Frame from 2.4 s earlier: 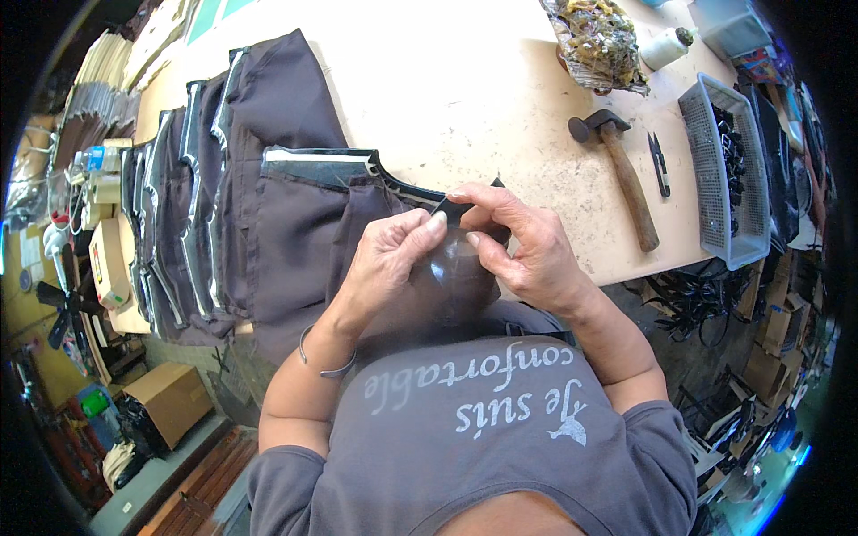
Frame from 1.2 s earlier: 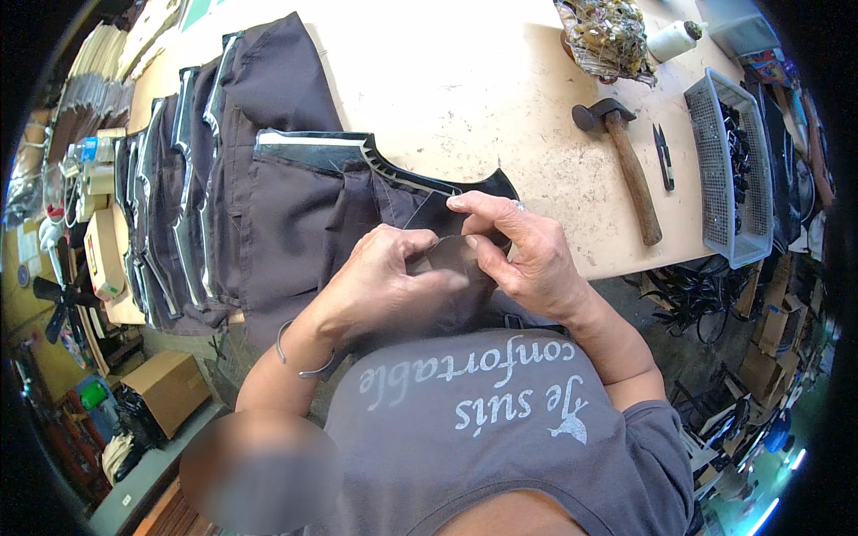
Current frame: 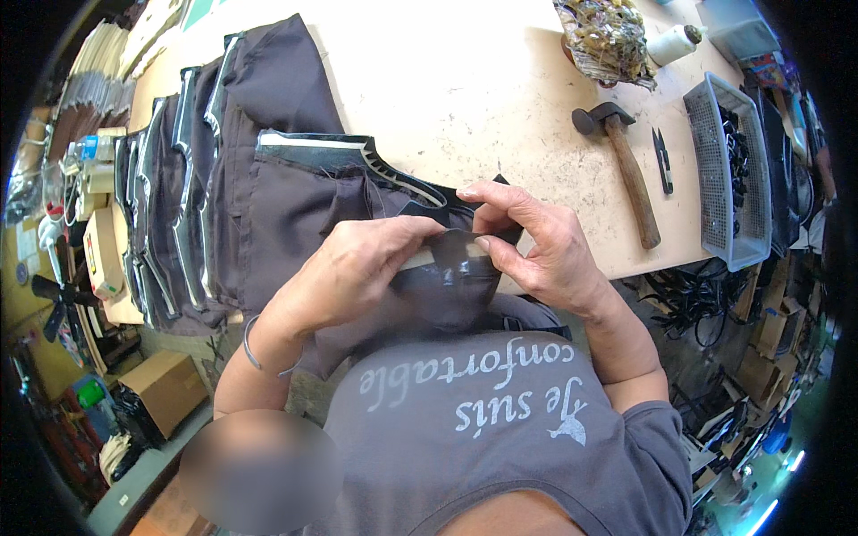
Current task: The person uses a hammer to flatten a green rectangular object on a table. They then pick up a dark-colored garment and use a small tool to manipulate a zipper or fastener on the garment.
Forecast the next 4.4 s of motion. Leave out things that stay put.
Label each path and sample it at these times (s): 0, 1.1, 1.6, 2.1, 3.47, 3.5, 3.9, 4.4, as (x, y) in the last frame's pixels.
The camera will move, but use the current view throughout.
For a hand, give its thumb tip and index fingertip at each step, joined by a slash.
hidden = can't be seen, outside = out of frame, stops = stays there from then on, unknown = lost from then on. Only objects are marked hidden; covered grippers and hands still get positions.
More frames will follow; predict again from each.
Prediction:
left hand: (412, 246)/(435, 227) (446, 253)/(439, 226) (417, 236)/(428, 229) (420, 246)/(425, 237) (429, 251)/(431, 254) (431, 254)/(432, 262) (441, 255)/(443, 266) (437, 270)/(439, 277)
right hand: (491, 243)/(466, 192) (480, 237)/(448, 201) (473, 240)/(451, 205) (474, 245)/(459, 223) (491, 259)/(473, 257) (491, 259)/(473, 256) (483, 261)/(468, 260) (494, 251)/(467, 218)

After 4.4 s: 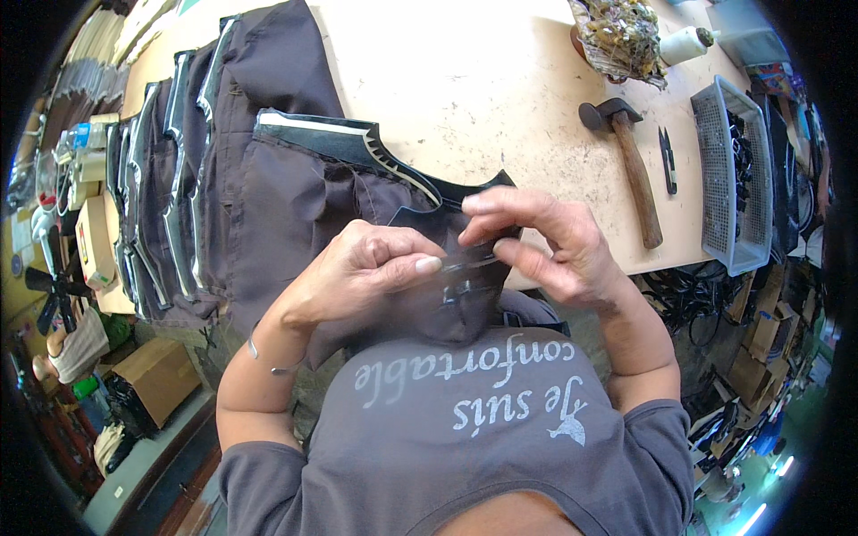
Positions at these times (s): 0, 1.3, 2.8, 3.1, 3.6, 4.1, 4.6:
dark fabric bag lining with black leather trim: (343, 212) (341, 207) (302, 211) (305, 219) (299, 220) (298, 220) (356, 201)
left hand: (437, 265)/(439, 272) (440, 265)/(438, 259) (454, 236)/(448, 225) (441, 252)/(440, 237) (443, 246)/(436, 239) (457, 260)/(465, 223) (302, 77)/(313, 53)
right hand: (498, 248)/(472, 212) (467, 252)/(472, 251) (471, 240)/(467, 232) (469, 245)/(464, 236) (484, 268)/(473, 251) (524, 324)/(507, 304) (473, 170)/(449, 143)

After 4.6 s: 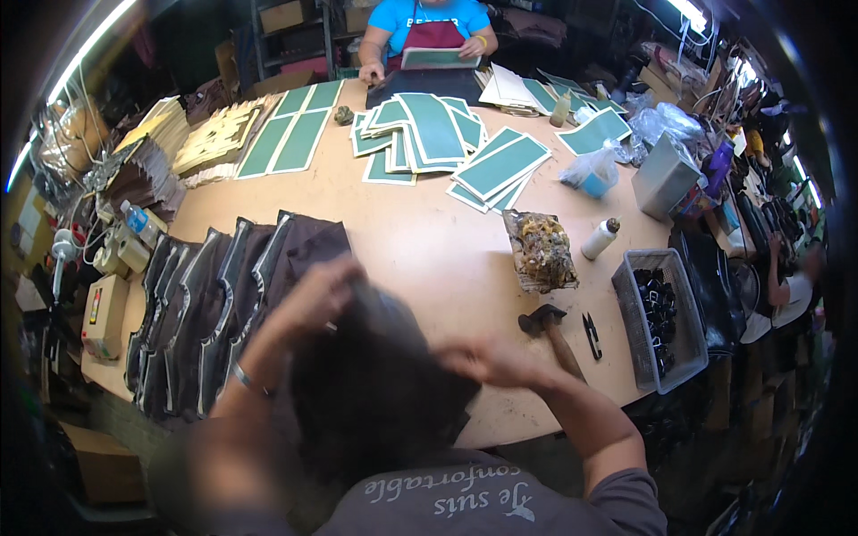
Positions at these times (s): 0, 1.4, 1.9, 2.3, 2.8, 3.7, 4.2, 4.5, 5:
dark fabric bag lining with black leather trim: (375, 378) (352, 325) (350, 324) (354, 317) (355, 314) (357, 331) (315, 347) (364, 376) (401, 394)
hammer with wooden handle: (556, 338) (518, 358) (502, 365) (481, 393) (484, 352) (539, 365) stops
left hand: (351, 295)/(361, 282) (437, 360)/(469, 326) (438, 366)/(469, 320) (437, 358)/(470, 316) (435, 359)/(464, 311) (341, 289)/(354, 274) (259, 252)/(277, 237) (385, 402)/(403, 350) (406, 381)/(414, 367)
right hand: (445, 365)/(432, 350) (530, 379)/(533, 344) (520, 378)/(508, 354) (500, 403)/(479, 386) (501, 367)/(490, 337) (485, 376)/(484, 347) (408, 361)/(385, 337) (454, 366)/(421, 349) (444, 376)/(442, 356)

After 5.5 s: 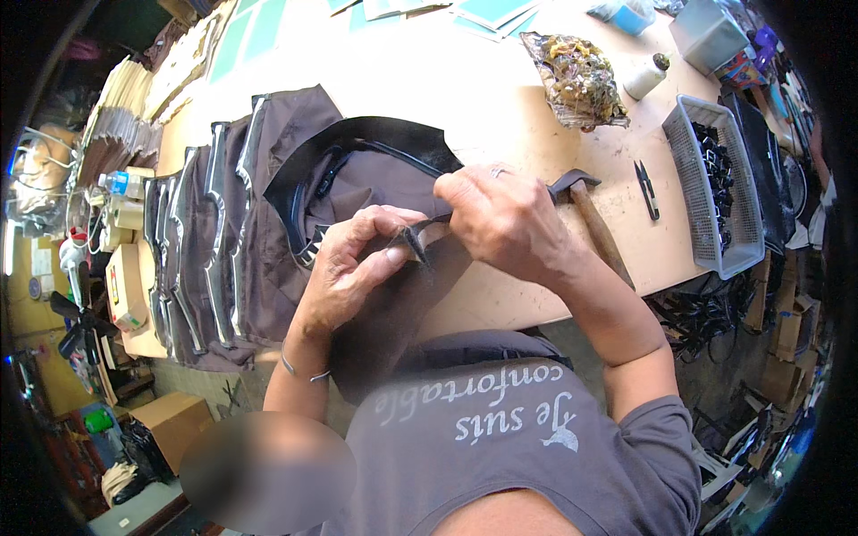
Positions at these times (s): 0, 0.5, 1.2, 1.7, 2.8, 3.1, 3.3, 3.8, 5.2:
dark fabric bag lining with black leather trim: (395, 201) (387, 203) (385, 207) (386, 204) (389, 205) (390, 211) (385, 215) (398, 203) (383, 232)
left hand: (402, 253)/(410, 238) (414, 255)/(421, 244) (409, 254)/(417, 249) (404, 249)/(408, 242) (442, 252)/(439, 230) (445, 254)/(442, 241) (436, 269)/(431, 250) (446, 274)/(424, 249) (423, 274)/(419, 270)
right hand: (459, 206)/(448, 195) (454, 227)/(454, 221) (462, 232)/(462, 220) (459, 230)/(453, 212) (471, 245)/(467, 235) (470, 250)/(470, 208) (454, 266)/(455, 205) (451, 262)/(452, 202) (442, 246)/(438, 239)

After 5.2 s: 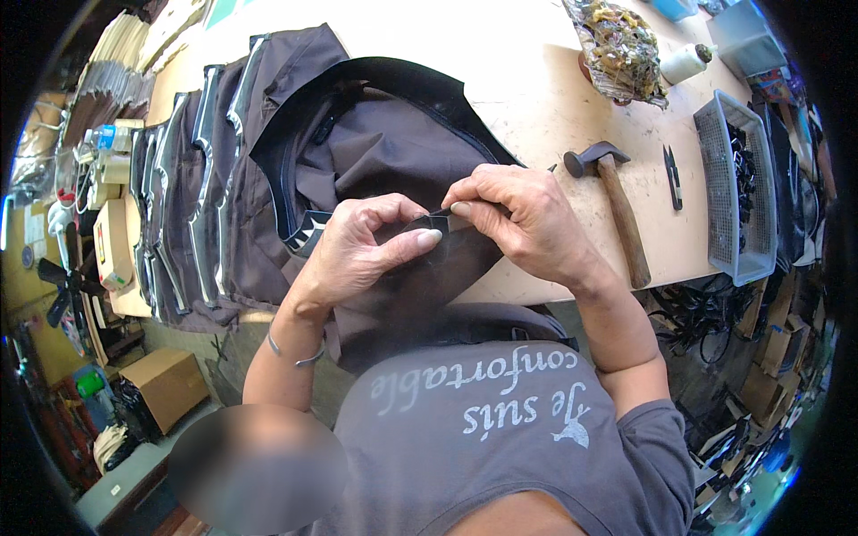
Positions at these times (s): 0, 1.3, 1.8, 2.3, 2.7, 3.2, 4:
left hand: (433, 238)/(428, 232) (434, 242)/(431, 237) (447, 240)/(433, 243) (446, 234)/(432, 246) (455, 243)/(438, 253) (459, 249)/(432, 258) (451, 258)/(452, 236)
right hand: (459, 208)/(454, 199) (457, 211)/(455, 179) (470, 210)/(458, 181) (475, 211)/(457, 185) (475, 218)/(464, 183) (478, 224)/(464, 197) (479, 247)/(475, 221)

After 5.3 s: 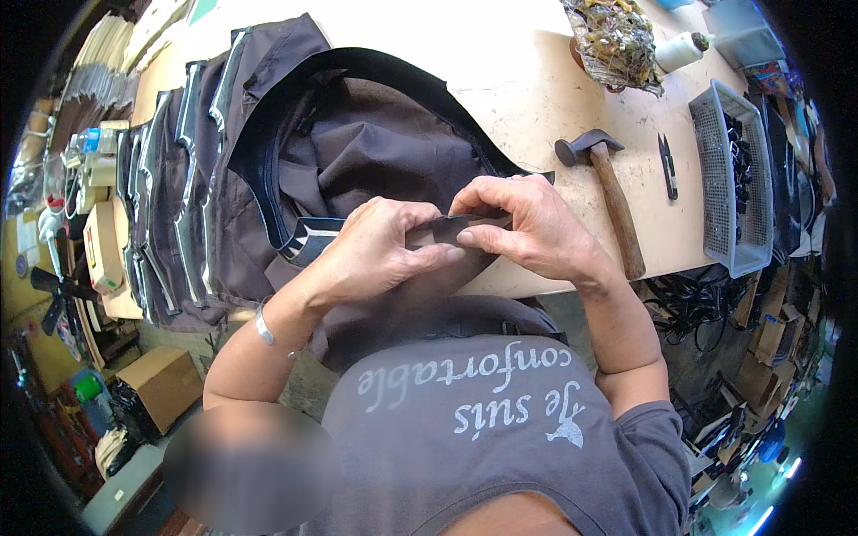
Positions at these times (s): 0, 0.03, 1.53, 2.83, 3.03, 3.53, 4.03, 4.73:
dark fabric bag lining with black leather trim: (382, 185) (382, 185) (381, 166) (384, 179) (385, 178) (384, 181) (384, 181) (390, 195)
left hand: (447, 258)/(428, 244) (449, 258)/(432, 246) (438, 223)/(437, 204) (435, 233)/(439, 229) (439, 231)/(444, 220) (426, 237)/(428, 225) (437, 237)/(432, 228) (307, 136)/(300, 113)
right hand: (464, 238)/(461, 214) (465, 239)/(461, 213) (481, 206)/(469, 193) (473, 223)/(484, 216) (469, 224)/(478, 218) (462, 230)/(466, 221) (460, 235)/(468, 229) (463, 290)/(478, 278)

